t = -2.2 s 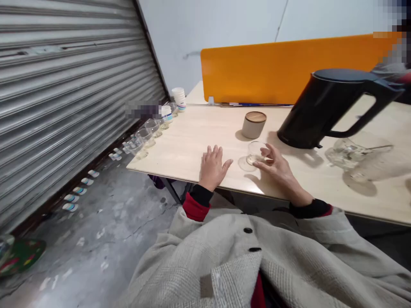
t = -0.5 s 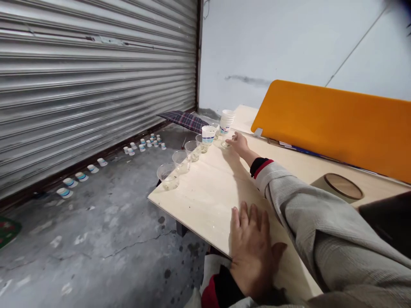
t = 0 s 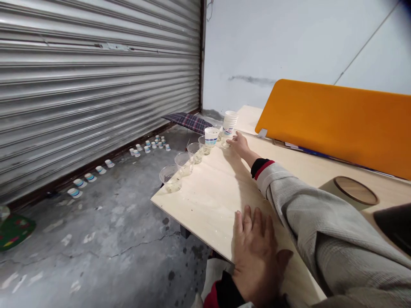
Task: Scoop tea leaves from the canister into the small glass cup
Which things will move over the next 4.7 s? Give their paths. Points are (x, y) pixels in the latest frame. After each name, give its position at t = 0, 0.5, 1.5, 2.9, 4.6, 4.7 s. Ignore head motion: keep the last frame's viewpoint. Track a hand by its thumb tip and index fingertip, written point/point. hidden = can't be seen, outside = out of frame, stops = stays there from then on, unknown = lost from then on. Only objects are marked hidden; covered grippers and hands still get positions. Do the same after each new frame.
left hand: (292, 253)/(269, 216) (284, 245)/(267, 215) (265, 246)/(266, 216) (277, 236)/(257, 210) unknown
right hand: (225, 141)/(232, 133) (232, 148)/(236, 140) (226, 150)/(227, 144) unknown

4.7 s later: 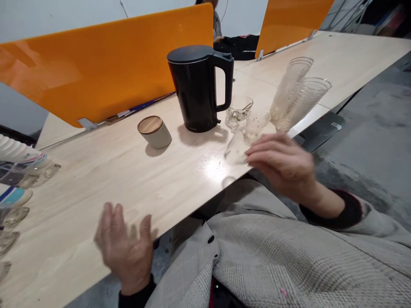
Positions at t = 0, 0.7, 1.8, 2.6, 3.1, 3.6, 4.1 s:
clear plastic cup with tea leaves: (237, 148) (219, 213) (213, 216) (208, 212) (208, 206) (218, 205) (220, 205)
left hand: (152, 213)/(121, 200) (227, 220)/(210, 193) (223, 230)/(213, 206) (217, 221)/(211, 202) (218, 213)/(213, 202) (227, 217)/(221, 198) (227, 218)/(220, 197)
right hand: (246, 159)/(245, 163) (237, 227)/(223, 209) (220, 179)/(213, 158) (218, 157)/(212, 140) (218, 178)/(206, 162) (237, 203)/(221, 180) (242, 164)/(234, 154)

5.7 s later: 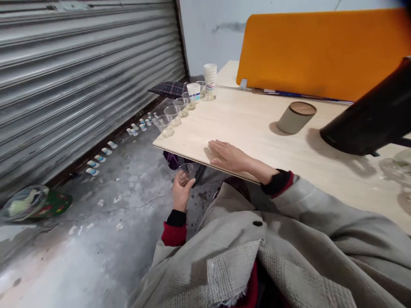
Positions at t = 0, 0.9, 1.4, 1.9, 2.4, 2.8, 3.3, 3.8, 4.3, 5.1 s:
clear plastic cup with tea leaves: (186, 175) (178, 176) (277, 165) (348, 148) (350, 146) (342, 137) stops
grey ceramic tea canister: (294, 120) (294, 120) (294, 120) (294, 120) (294, 120) (294, 120) (288, 118) (364, 110) (329, 171) (296, 161)
round wooden lid: (302, 109) (302, 109) (302, 109) (302, 109) (302, 109) (302, 109) (295, 107) (402, 91) (352, 164) (310, 154)
left hand: (195, 178)/(183, 171) (192, 177)/(185, 169) (246, 174)/(234, 156) (295, 161)/(291, 149) (295, 165)/(289, 141) (286, 160)/(281, 137) (287, 159)/(281, 136) (289, 146)/(274, 126) (295, 154)/(297, 126) (305, 180)/(297, 141)
right hand: (210, 162)/(206, 146) (176, 189)/(173, 171) (272, 167)/(264, 147) (338, 159)/(333, 146) (332, 145)/(331, 130) (315, 118)/(322, 102) (284, 114)/(292, 100) (356, 108)/(400, 61) (330, 171)/(343, 145) (293, 163)/(309, 137)

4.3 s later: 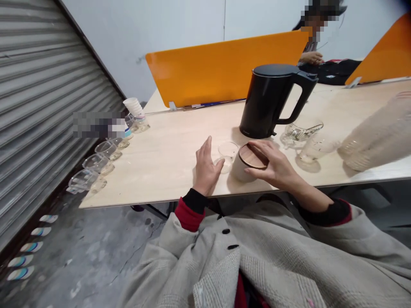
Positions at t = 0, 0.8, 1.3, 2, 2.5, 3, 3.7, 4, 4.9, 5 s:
grey ceramic tea canister: (247, 165) (226, 164) (229, 165) (228, 164) (231, 165) stops
round wooden lid: (253, 156) (229, 157) (247, 140) (270, 162) stops
long golden spoon: (311, 129) (311, 129) (311, 129) (311, 129) (310, 126) (268, 153) (247, 157) (249, 149) (240, 132) (240, 132)
left hand: (224, 159)/(214, 137) (236, 179)/(219, 149) (238, 175)/(222, 151) (237, 175)/(222, 151) (239, 177)/(220, 151) stops
right hand: (245, 167)/(244, 142) (220, 171)/(225, 143) (242, 145)/(244, 132) (296, 143)/(312, 126) (330, 104)/(320, 115) (292, 151)/(286, 148) (262, 146)/(261, 149) (267, 139)/(269, 141) (257, 130)/(252, 131) (257, 130)/(252, 131)

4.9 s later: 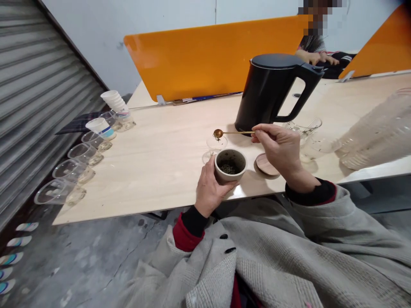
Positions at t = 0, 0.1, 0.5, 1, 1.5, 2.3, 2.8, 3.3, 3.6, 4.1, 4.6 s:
grey ceramic tea canister: (229, 168) (229, 168) (229, 168) (229, 167) (228, 167) (230, 170) (236, 175) (229, 178) (228, 176) (181, 142) (204, 122)
round wooden lid: (266, 165) (266, 165) (266, 165) (266, 165) (266, 165) (266, 165) (268, 155) (231, 169) (230, 170) (177, 131) (204, 111)
long golden spoon: (236, 133) (236, 132) (236, 137) (256, 124) (356, 107) (315, 127) stops
left hand: (239, 182)/(217, 154) (239, 181)/(217, 154) (238, 181)/(217, 153) (237, 180)/(217, 154) (234, 179)/(216, 153) (239, 183)/(217, 156) (245, 190)/(224, 161) (247, 190)/(223, 161) (246, 188)/(223, 157) (194, 148)/(168, 130) (210, 126)/(199, 109)
right hand: (255, 131)/(250, 132) (256, 131)/(250, 131) (252, 135)/(245, 137) (282, 124)/(281, 123) (384, 118)/(385, 114) (283, 153)/(287, 138) (258, 163)/(255, 143) (223, 189)/(217, 159) (222, 188)/(217, 158) (259, 164)/(251, 155) (253, 169)/(248, 162)

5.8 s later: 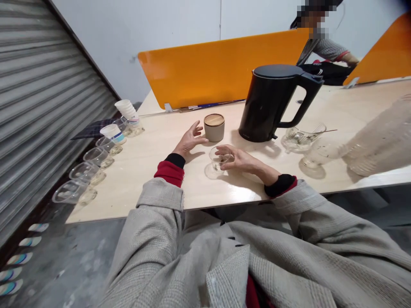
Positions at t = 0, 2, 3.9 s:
black electric kettle: (268, 104) (277, 118) (298, 176)
left hand: (209, 141)/(200, 120) (210, 180)/(205, 170) (292, 200)/(277, 175)
right hand: (220, 169)/(214, 149) (306, 104)/(313, 116) (327, 130)/(376, 150)

